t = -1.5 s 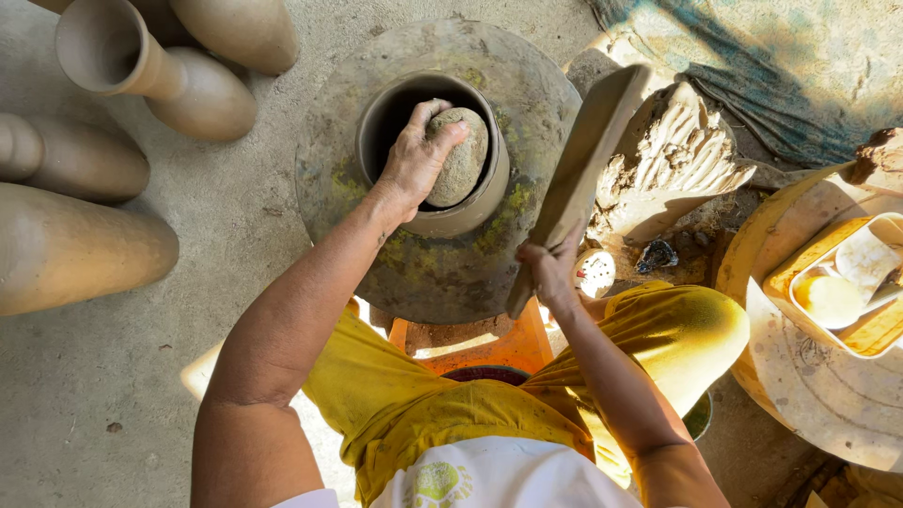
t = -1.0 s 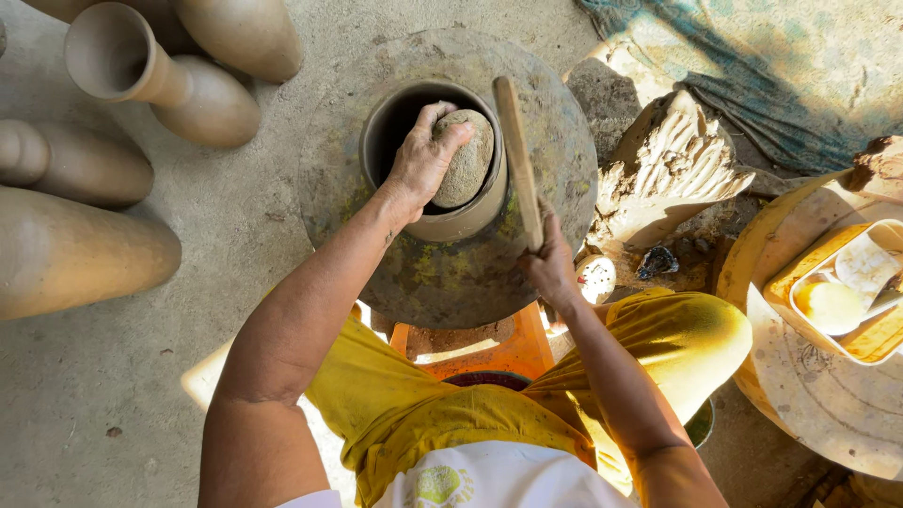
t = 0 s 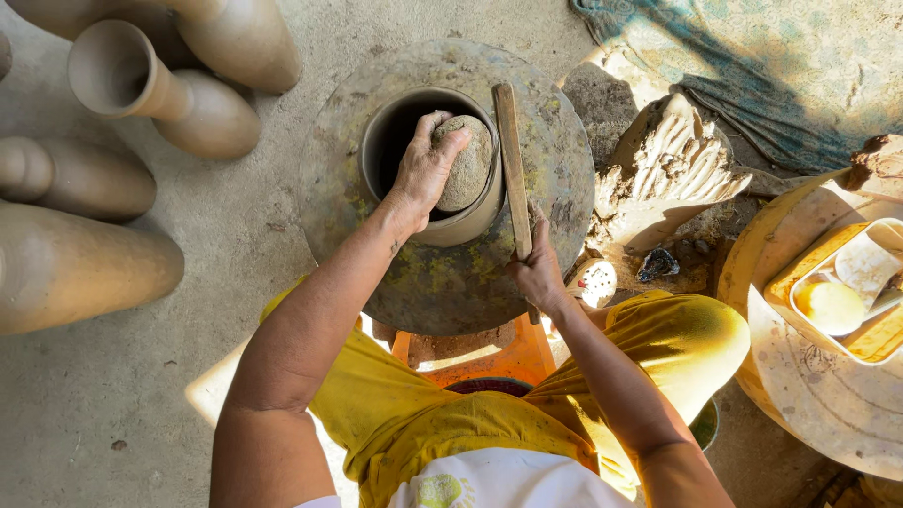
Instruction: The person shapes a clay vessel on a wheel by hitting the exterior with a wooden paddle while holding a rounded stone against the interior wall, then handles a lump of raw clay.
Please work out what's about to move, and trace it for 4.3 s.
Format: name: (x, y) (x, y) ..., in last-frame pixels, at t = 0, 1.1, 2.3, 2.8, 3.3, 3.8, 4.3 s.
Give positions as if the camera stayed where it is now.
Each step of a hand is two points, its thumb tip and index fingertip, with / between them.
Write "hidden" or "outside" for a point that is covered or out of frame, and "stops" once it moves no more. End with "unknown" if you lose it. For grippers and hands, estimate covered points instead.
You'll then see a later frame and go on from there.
wooden paddle: (512, 181) (514, 181) (560, 168) (511, 183) (551, 179) (514, 185) (510, 166)
right hand: (512, 265)/(530, 196) (514, 266)/(532, 209) (519, 248)/(547, 206) (522, 270)/(526, 212) (514, 254)/(552, 197) (518, 279)/(526, 224) (517, 257)/(538, 197)

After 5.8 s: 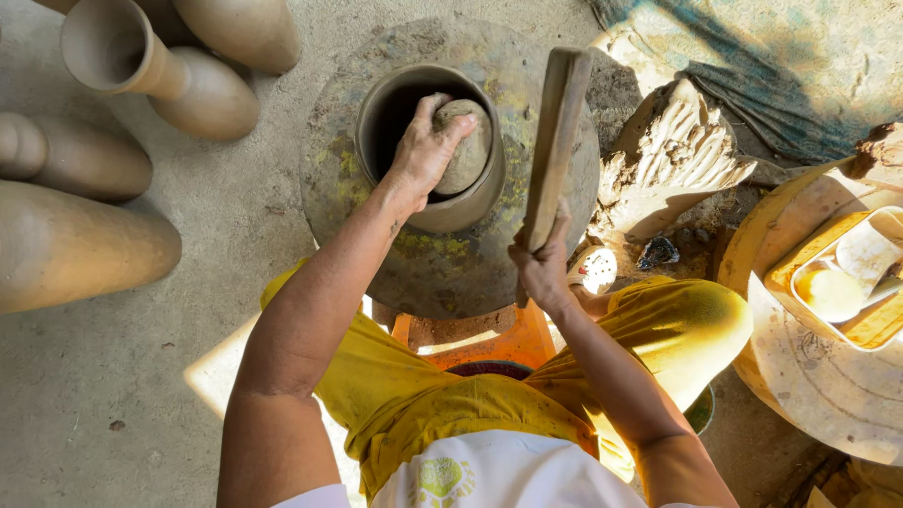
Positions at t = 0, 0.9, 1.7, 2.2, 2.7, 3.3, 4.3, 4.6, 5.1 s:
wooden paddle: (553, 159) (555, 168) (571, 163) (532, 172) (556, 173) (521, 174) (565, 156) (527, 167) (508, 147)
left hand: (472, 122)/(449, 99) (474, 124)/(454, 102) (479, 121)/(447, 100) (489, 132)/(461, 103) (488, 131)/(461, 104) (484, 126)/(459, 103) (471, 114)/(456, 116) (473, 117)/(464, 119) (470, 109)/(459, 112)
right hand: (516, 245)/(552, 189) (518, 250)/(558, 195) (521, 248)/(551, 200) (517, 264)/(543, 205) (515, 249)/(560, 210) (522, 262)/(546, 205) (533, 241)/(560, 192) (530, 258)/(539, 210) (519, 245)/(528, 179)

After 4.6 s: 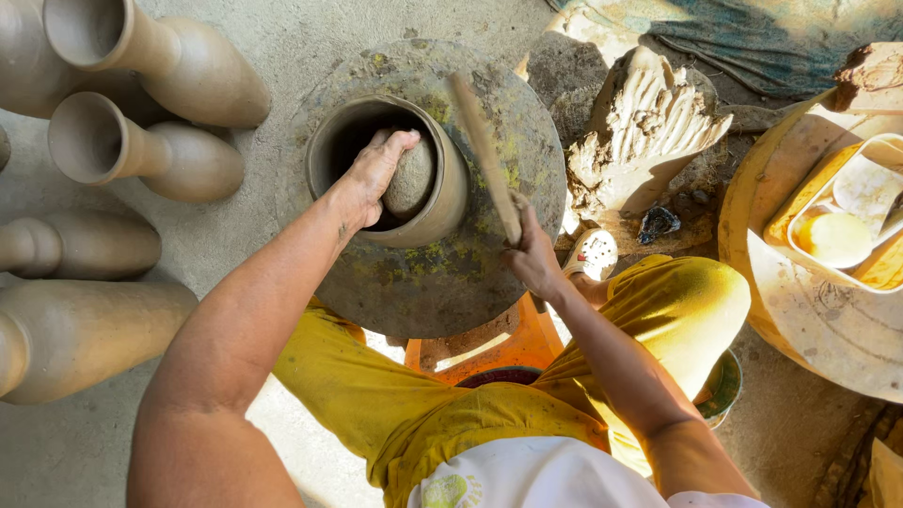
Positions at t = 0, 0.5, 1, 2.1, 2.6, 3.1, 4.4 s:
wooden paddle: (488, 169) (461, 156) (516, 153) (479, 146) (463, 163) stops
left hand: (414, 137)/(412, 138) (408, 130)/(405, 132) (416, 141)/(395, 134) (407, 137)/(382, 127) (420, 134)/(386, 122) (415, 136)/(388, 128) (414, 135)/(406, 129)
right hand: (508, 258)/(508, 209) (493, 248)/(488, 182) (495, 244)/(509, 190) (495, 245)/(498, 181) (492, 253)/(494, 185) (503, 261)/(496, 197) (497, 258)/(497, 194)

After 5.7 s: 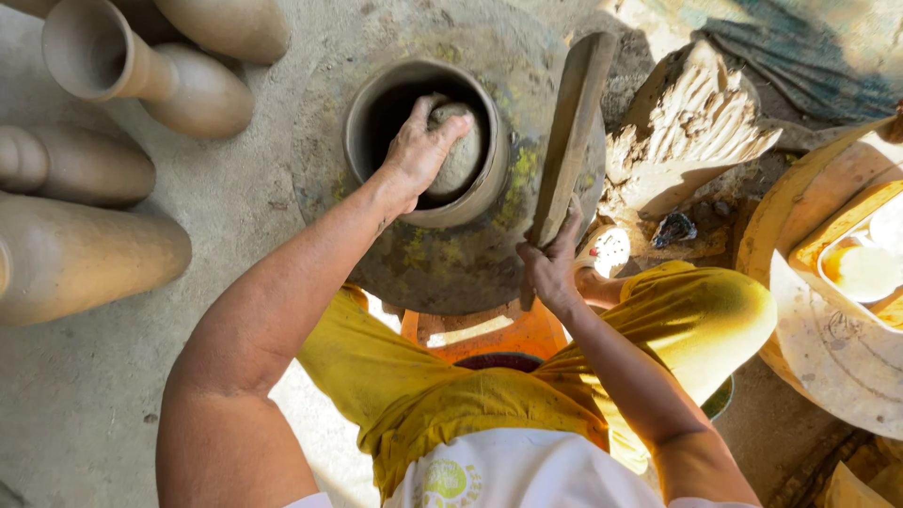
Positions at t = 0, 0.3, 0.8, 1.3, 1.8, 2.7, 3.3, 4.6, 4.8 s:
rounded grey stone: (453, 150) (452, 149) (452, 150) (457, 141) (459, 130) (454, 138) (467, 137) (260, 237) (197, 327)
wooden paddle: (569, 152) (560, 160) (556, 168) (526, 153) (512, 139) (511, 167) (545, 168) (574, 210) (703, 209)
cylindrical clay vessel: (426, 143) (424, 146) (421, 143) (426, 142) (421, 136) (420, 134) (435, 131) (434, 160) (434, 160)
left hand: (469, 120)/(438, 97) (465, 129)/(444, 102) (470, 123)/(444, 99) (475, 122)/(447, 89) (468, 100)/(437, 82) (471, 114)/(442, 88) (480, 118)/(454, 89) (235, 263)/(211, 181) (170, 339)/(166, 295)
right hand: (525, 243)/(569, 185) (515, 242)/(544, 204) (517, 246)/(546, 205) (522, 252)/(541, 200) (515, 244)/(531, 177) (521, 267)/(537, 203) (516, 262)/(554, 207) (532, 279)/(550, 255) (621, 270)/(685, 243)

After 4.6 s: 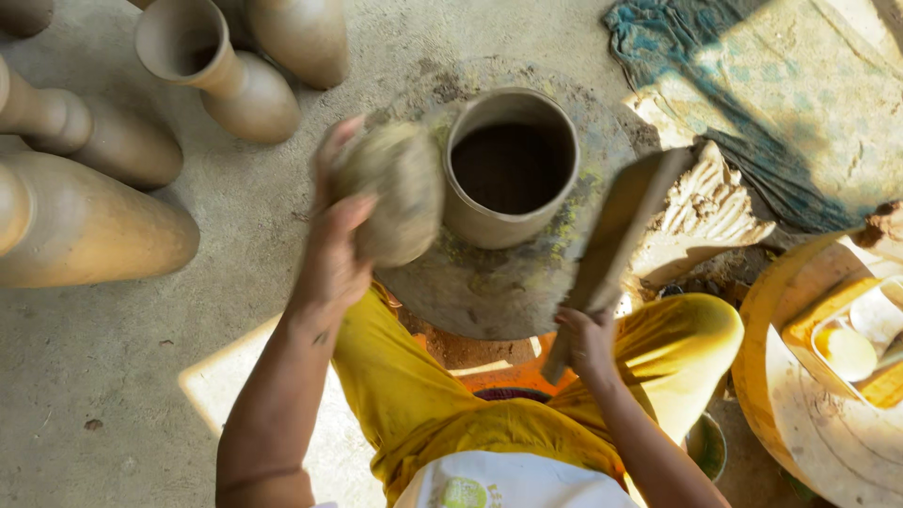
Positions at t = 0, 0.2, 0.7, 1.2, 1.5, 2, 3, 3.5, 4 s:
rounded grey stone: (387, 193) (259, 282) hidden hidden hidden hidden hidden hidden hidden
wooden paddle: (614, 247) (735, 262) (849, 374) outside (897, 460) outside outside stops
left hand: (370, 207)/(351, 138) (239, 284)/(232, 247) (360, 340)/(338, 342) (357, 312)/(338, 307) (400, 299)/(384, 288) (395, 308)/(384, 292) (612, 285)/(617, 268) (612, 281)/(619, 260) (731, 226)/(719, 201)
right hand: (563, 305)/(580, 288) (652, 306)/(710, 292) (812, 362)/(881, 352) (825, 454)/outside (794, 456)/(875, 486) (817, 437)/(890, 456) (671, 168)/(679, 152) (666, 172)/(678, 180) (796, 189)/(760, 203)

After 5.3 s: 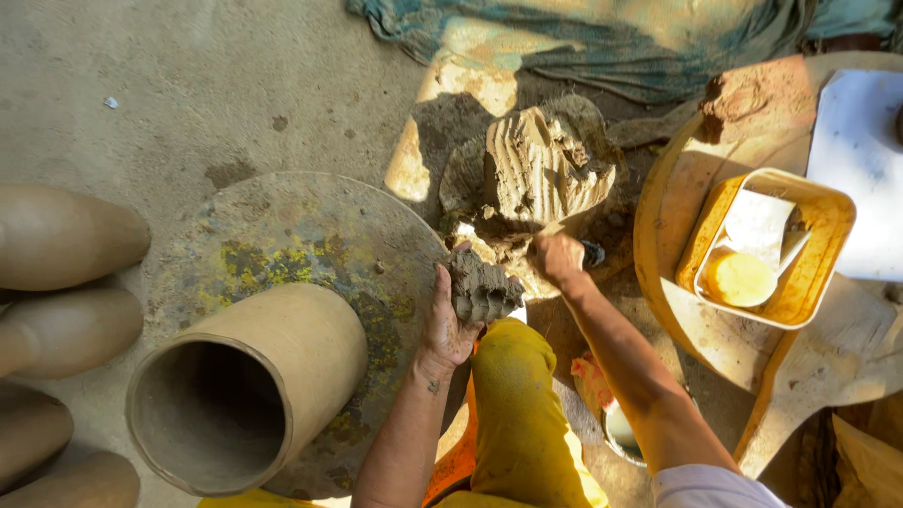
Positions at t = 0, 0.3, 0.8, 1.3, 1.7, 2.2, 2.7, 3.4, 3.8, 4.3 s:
lump of raw clay: (483, 288) (465, 269) (464, 292) (452, 289) (447, 311) (435, 327) (460, 326) (464, 330) (462, 315) (437, 365)
left hand: (438, 268)/(470, 246) (425, 252)/(451, 233) (425, 267)/(456, 251) (421, 271)/(439, 247) (418, 295)/(436, 268) (398, 307)/(420, 278) (404, 305)/(450, 281) (427, 323)/(467, 306) (419, 305)/(452, 288) (386, 356)/(429, 331)
right hand: (532, 245)/(540, 250) (683, 212)/(663, 183) (506, 219)/(513, 211) (500, 124)/(504, 122) (498, 137)/(501, 144) (486, 184)/(497, 196) (556, 226)/(563, 233) (528, 275)/(575, 216) (564, 209)/(584, 147) (550, 208)/(564, 204)

